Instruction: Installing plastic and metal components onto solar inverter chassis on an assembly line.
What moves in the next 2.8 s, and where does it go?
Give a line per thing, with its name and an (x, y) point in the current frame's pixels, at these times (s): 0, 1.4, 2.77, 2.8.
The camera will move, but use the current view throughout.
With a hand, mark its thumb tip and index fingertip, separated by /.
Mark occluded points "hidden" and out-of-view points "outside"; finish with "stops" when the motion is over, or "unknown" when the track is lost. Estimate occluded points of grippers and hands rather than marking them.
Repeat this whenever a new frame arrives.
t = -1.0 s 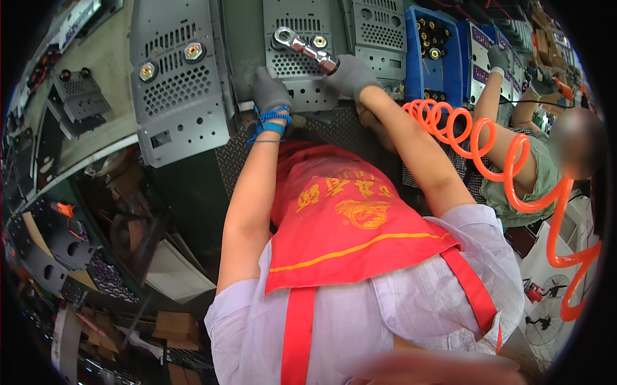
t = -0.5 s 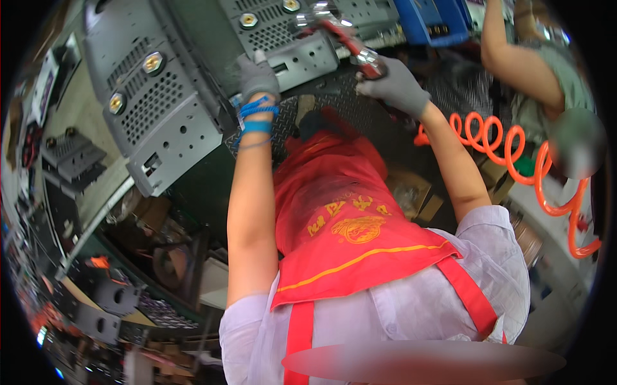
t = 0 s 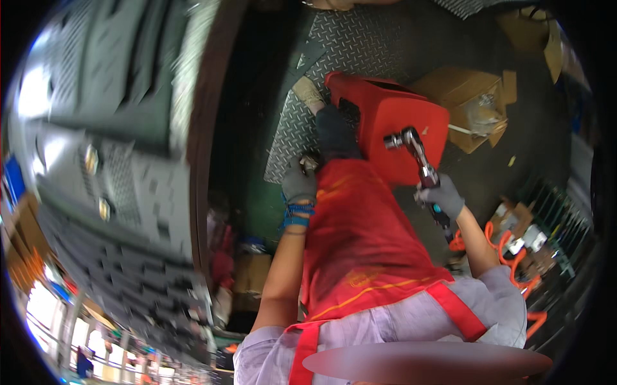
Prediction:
pneumatic ratchet wrench: (426, 173) (486, 222) (160, 91) (160, 92)
orange coiled air hose: (511, 258) (511, 318) hidden hidden
gray perforated chassis panel with two fittings: hidden (71, 245) (110, 202) (108, 204)
left hand: (309, 160)/(299, 156) (368, 254)/(351, 231) (185, 208)/(187, 202) (183, 208)/(184, 202)
right hand: (423, 195)/(421, 187) (472, 251)/(471, 237) (212, 91)/(209, 59) (211, 91)/(208, 61)

